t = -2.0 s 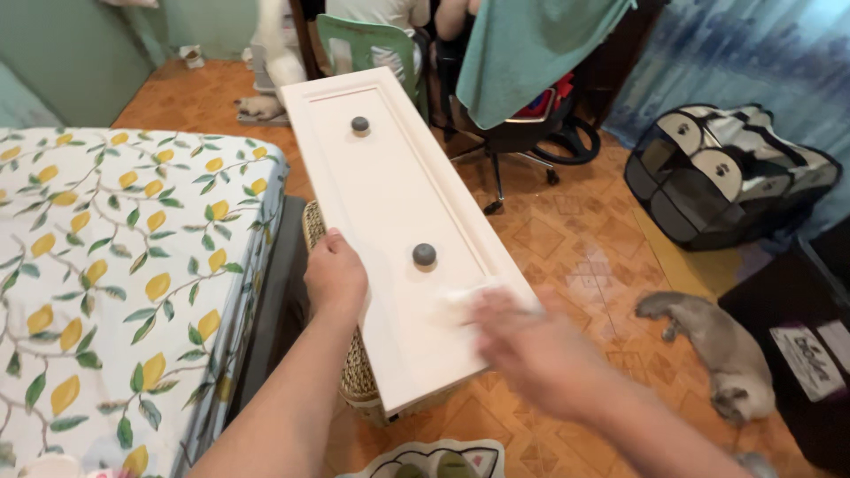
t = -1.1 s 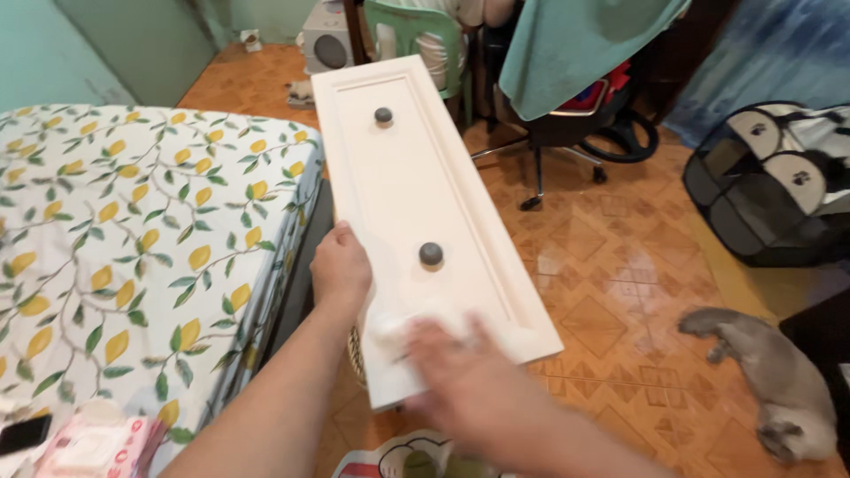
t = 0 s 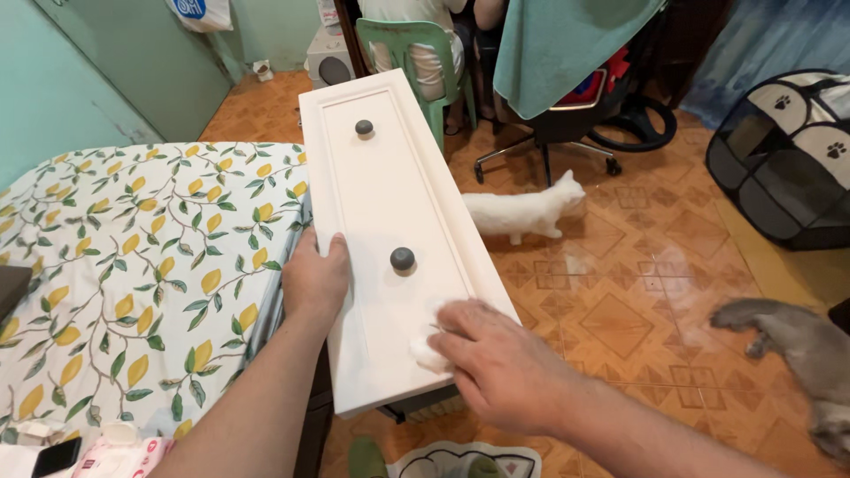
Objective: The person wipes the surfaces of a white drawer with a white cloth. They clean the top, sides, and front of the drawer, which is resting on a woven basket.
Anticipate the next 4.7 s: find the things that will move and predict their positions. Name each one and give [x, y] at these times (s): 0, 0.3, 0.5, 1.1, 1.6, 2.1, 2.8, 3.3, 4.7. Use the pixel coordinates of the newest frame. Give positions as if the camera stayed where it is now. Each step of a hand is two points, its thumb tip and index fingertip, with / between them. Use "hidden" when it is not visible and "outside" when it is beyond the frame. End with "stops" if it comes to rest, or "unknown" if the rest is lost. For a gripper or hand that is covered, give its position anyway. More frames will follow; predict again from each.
white cloth: [430, 348] hidden hidden hidden hidden [347, 336] [367, 368] [334, 392] [459, 308]
right hand: [456, 363]/[435, 333] [400, 358]/[393, 314] [439, 350]/[428, 313] [447, 375]/[435, 322] [334, 420]/[310, 376] [354, 405]/[352, 341] [390, 390]/[366, 345] [355, 408]/[350, 348] [478, 326]/[460, 273]

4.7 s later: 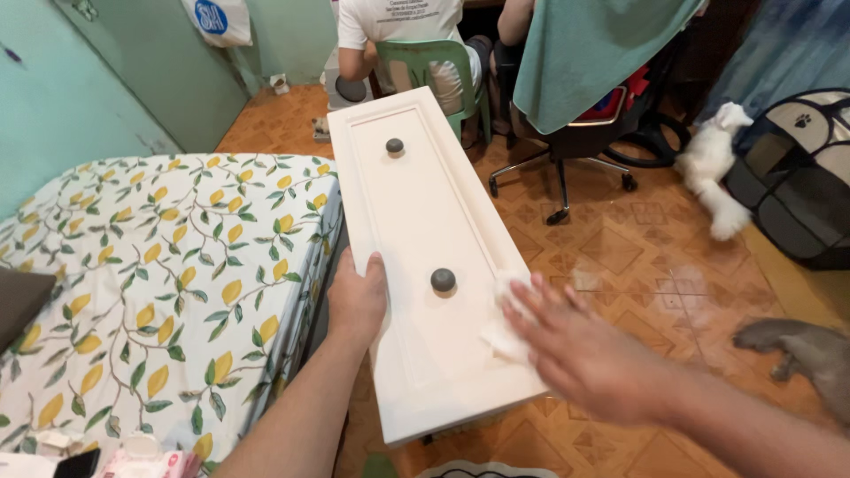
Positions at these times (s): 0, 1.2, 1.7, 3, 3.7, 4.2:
white cloth: [506, 332] [476, 301] [474, 304] [465, 285] [467, 274] [388, 380]
right hand: [527, 351]/[505, 296] [492, 326]/[477, 274] [494, 332]/[483, 285] [472, 312]/[470, 269] [474, 302]/[465, 258] [419, 404]/[406, 357]

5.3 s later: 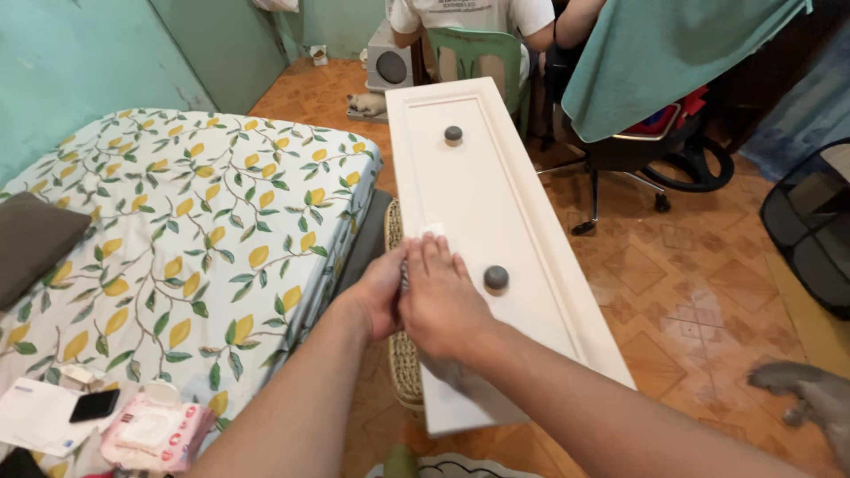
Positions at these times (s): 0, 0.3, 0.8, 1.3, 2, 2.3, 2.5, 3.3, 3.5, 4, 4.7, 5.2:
white drawer with two grey knobs: [481, 231] [480, 231] [483, 235] [481, 224] [482, 232] [470, 223] stops
white cloth: [430, 236] [416, 267] [406, 294] [423, 249] [428, 297] [525, 312] [496, 317] [510, 285] [483, 281] [480, 317] [496, 301] [507, 290]
left hand: [409, 239]/[448, 254] [410, 243]/[440, 254] [399, 227]/[430, 252] [417, 237]/[436, 254] [422, 242]/[440, 266] [417, 237]/[393, 223] stops
right hand: [408, 299]/[416, 242] [415, 339]/[415, 280] [425, 353]/[406, 305] [415, 307]/[421, 256] [430, 341]/[436, 293] [529, 347]/[542, 300] [493, 343]/[526, 292] [488, 317]/[535, 282] [491, 300]/[495, 275] [474, 288]/[476, 286] [476, 291]/[478, 293] [507, 263]/[510, 273]

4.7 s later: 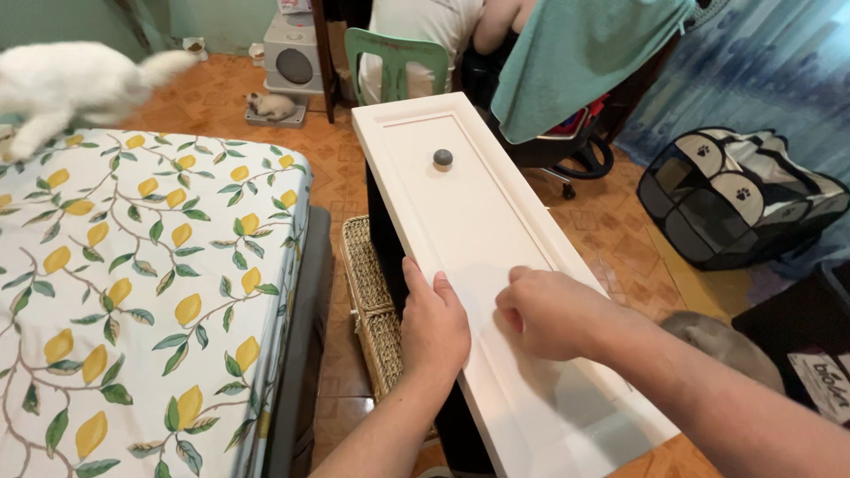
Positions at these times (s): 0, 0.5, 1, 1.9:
white cloth: [539, 335] [542, 321] [540, 327] [457, 277]
right hand: [524, 330]/[526, 332] [540, 294]/[538, 302] [541, 296]/[539, 301] [475, 289]/[482, 286]

